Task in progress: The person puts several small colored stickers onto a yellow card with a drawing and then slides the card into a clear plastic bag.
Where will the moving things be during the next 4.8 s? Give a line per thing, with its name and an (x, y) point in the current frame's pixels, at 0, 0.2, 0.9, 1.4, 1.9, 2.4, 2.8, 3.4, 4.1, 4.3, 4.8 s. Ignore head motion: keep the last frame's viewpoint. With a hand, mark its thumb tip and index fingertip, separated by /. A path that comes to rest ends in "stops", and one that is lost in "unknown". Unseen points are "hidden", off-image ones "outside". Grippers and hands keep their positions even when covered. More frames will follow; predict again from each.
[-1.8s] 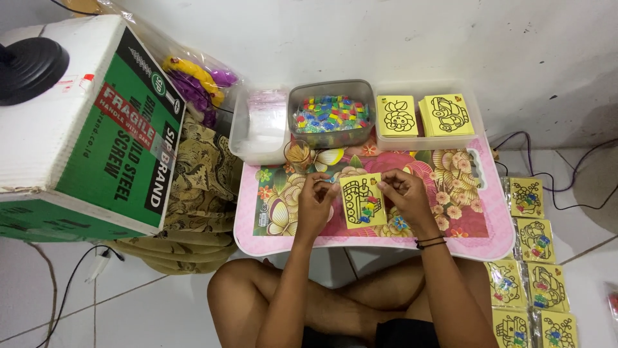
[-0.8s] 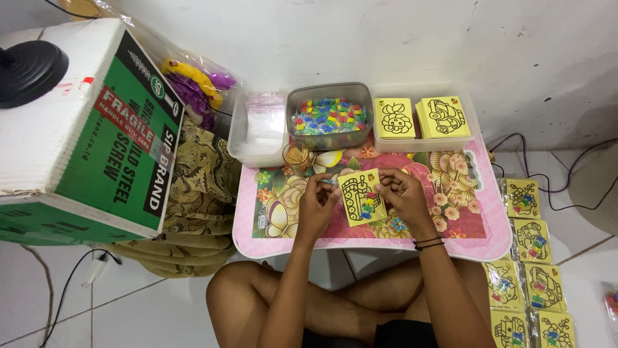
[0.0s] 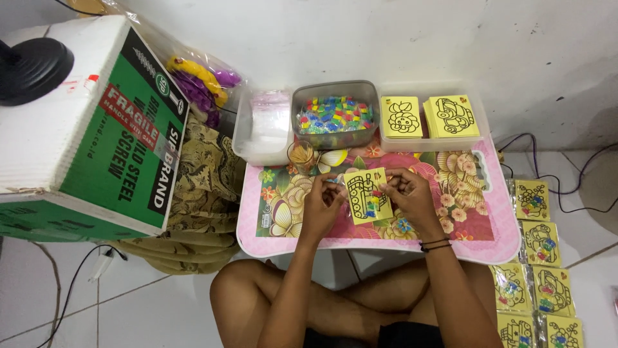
bagged yellow card with tank drawing: (368, 195) (369, 197) (369, 193) (468, 180) (581, 218) (546, 232) (510, 200) (497, 205) hidden hidden hidden
right hand: (381, 184)/(384, 173) (381, 185)/(383, 173) (385, 184)/(387, 172) (489, 175)/(497, 175) (599, 221)/(613, 213) (557, 235)/(565, 220) (521, 205)/(527, 190) (509, 196)/(506, 191) (477, 209)/(477, 199) (481, 208)/(479, 200) (534, 140)/(554, 122)

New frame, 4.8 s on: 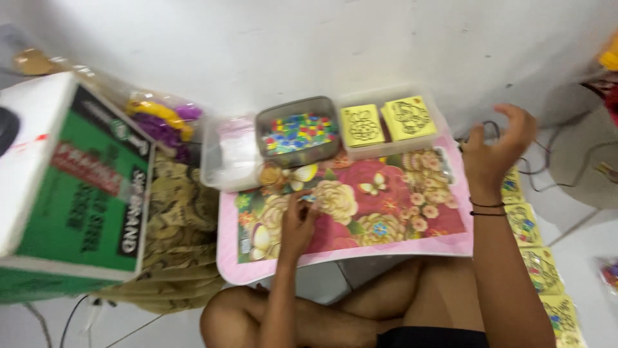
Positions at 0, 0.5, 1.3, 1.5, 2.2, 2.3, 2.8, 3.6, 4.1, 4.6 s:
clear plastic bag: hidden (238, 150) (252, 154) (283, 171) (325, 221) (329, 217) (333, 214) (334, 217) (336, 217) (340, 215)
left hand: (316, 204)/(312, 194) (317, 214)/(314, 206) (314, 209)/(316, 196) (304, 205)/(316, 198) (326, 215)/(326, 207) (327, 213)/(327, 209) (329, 212)/(331, 215) (329, 212)/(329, 214) (327, 215)/(330, 218) (330, 217)/(331, 219)
right hand: (481, 131)/(494, 112) (243, 172)/(244, 160) (256, 155)/(252, 152) (309, 182)/(300, 178) (337, 221)/(336, 182) (338, 225)/(336, 188) (342, 213)/(348, 176) (345, 211)/(347, 197) (353, 205)/(354, 201) (364, 192)/(357, 202)

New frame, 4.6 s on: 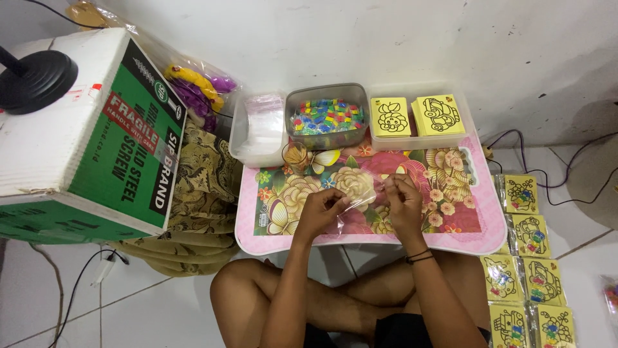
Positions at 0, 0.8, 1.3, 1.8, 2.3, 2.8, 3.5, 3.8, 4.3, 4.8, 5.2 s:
yellow card with car drawing: (439, 114) (439, 114) (439, 114) (439, 114) (434, 112) (440, 110) (416, 151) (414, 158) (396, 168) (389, 180) (381, 186)
left hand: (349, 200)/(349, 203) (349, 199)/(350, 203) (349, 198)/(348, 202) (343, 195)/(341, 199) (343, 190)/(344, 198) (345, 189)/(345, 198) (346, 197)/(342, 200) stops
right hand: (386, 180)/(378, 189) (387, 182)/(377, 197) (392, 178)/(381, 195) (421, 156)/(420, 158) (423, 134)/(441, 118) (428, 127)/(437, 114) (438, 158)/(435, 145) (421, 172)/(435, 159) (406, 178)/(427, 159) (407, 182)/(415, 164) (406, 181)/(410, 170)

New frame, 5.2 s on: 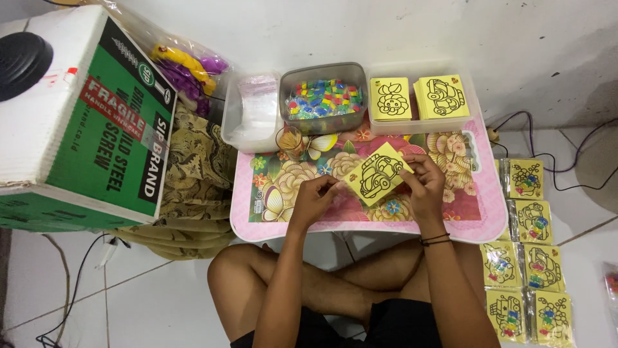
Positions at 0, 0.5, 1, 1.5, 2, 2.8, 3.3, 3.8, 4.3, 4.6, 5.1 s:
yellow card with car drawing: (378, 174) (363, 188) (357, 189) (367, 168) (358, 166) (349, 177) (350, 177) (339, 173) stops
clear plastic bag: (349, 193) (350, 206) (351, 198) (352, 171) (361, 167) (363, 175) (365, 176) (354, 169) (347, 178) (352, 175) (357, 172)
small packet of colored stickers: hidden hidden hidden hidden hidden hidden hidden hidden hidden (296, 92) (357, 112)
left hand: (343, 185)/(342, 191) (341, 184)/(342, 190) (338, 180)/(341, 186) (305, 167)/(325, 162) (335, 179)/(335, 171) (337, 182)/(334, 167) (339, 182)/(335, 166) (330, 177)/(328, 165) (334, 181)/(332, 166) (333, 179)/(332, 163) (333, 178)/(330, 170)
right hand: (403, 169)/(408, 157) (391, 179)/(385, 171) (376, 184)/(379, 170) (397, 168)/(398, 159) (393, 169)/(392, 164) (383, 176)/(379, 181) (393, 165)/(385, 183) (402, 112)/(394, 126) (288, 114)/(297, 108) (292, 100)/(293, 99) (355, 104)/(355, 99)

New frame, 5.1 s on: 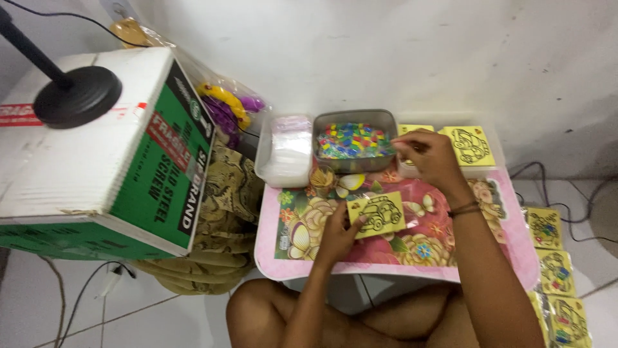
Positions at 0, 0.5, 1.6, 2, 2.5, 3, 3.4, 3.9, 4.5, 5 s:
yellow card with car drawing: (377, 215) (377, 219) (380, 220) (380, 219) (380, 221) (383, 224) (387, 226) (384, 227) (385, 228) (379, 221)
clear plastic bag: (389, 212) (391, 217) (394, 219) (393, 219) (392, 221) (394, 225) (399, 228) (397, 229) (398, 229) (392, 221)
small packet of colored stickers: (394, 155) (424, 206) (392, 218) (378, 213) (376, 214) (375, 212) (378, 213) (373, 213) (373, 213) (368, 207)
left hand: (365, 216)/(361, 209) (364, 221)/(361, 208) (368, 221)/(366, 209) (369, 220)/(367, 207) (365, 219)/(361, 201) (360, 216)/(364, 215) (367, 217)/(370, 223) (361, 215)/(362, 228) (363, 217)/(363, 229) (359, 213)/(363, 216)
right hand: (393, 147)/(393, 142) (441, 203)/(439, 196) (399, 209)/(417, 201) (380, 212)/(384, 206) (390, 216)/(388, 207) (388, 211)/(390, 204) (387, 214)/(392, 207) (386, 218)/(389, 211) (389, 213)/(393, 210) (392, 210)/(395, 210)

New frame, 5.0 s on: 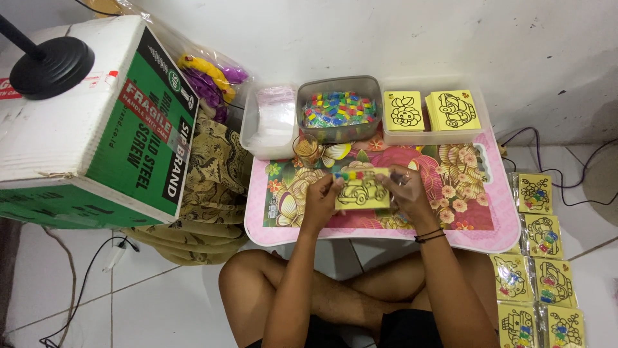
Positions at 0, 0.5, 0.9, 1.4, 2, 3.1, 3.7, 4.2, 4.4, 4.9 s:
yellow card with car drawing: (362, 189) (352, 177) (355, 178) (356, 180) (359, 182) (352, 188) (357, 181) stops
clear plastic bag: (375, 188) (366, 173) (369, 175) (369, 175) (372, 178) (358, 187) (371, 178) (370, 178) (371, 180) (368, 183)
small packet of colored stickers: (351, 175) (337, 166) (340, 169) (342, 172) (344, 173) hidden (342, 172) (341, 173) (344, 176) (343, 179)
thin wooden stick: hidden hidden hidden hidden hidden (307, 151) (448, 166) (415, 173) (398, 176) (369, 185)
left hand: (342, 181)/(347, 184) (328, 174)/(334, 170) (332, 176)/(337, 172) (335, 179)/(340, 175) (336, 179)/(341, 171) (339, 178)/(338, 192) (333, 178)/(339, 175) stops
right hand: (375, 177)/(378, 177) (418, 163)/(401, 165) (404, 164)/(398, 173) (410, 164)/(398, 167) (416, 163)/(428, 156) (309, 154)/(311, 153) (447, 165)/(449, 160) (428, 170)/(425, 167) (403, 177)/(405, 172) (369, 198)/(369, 191)

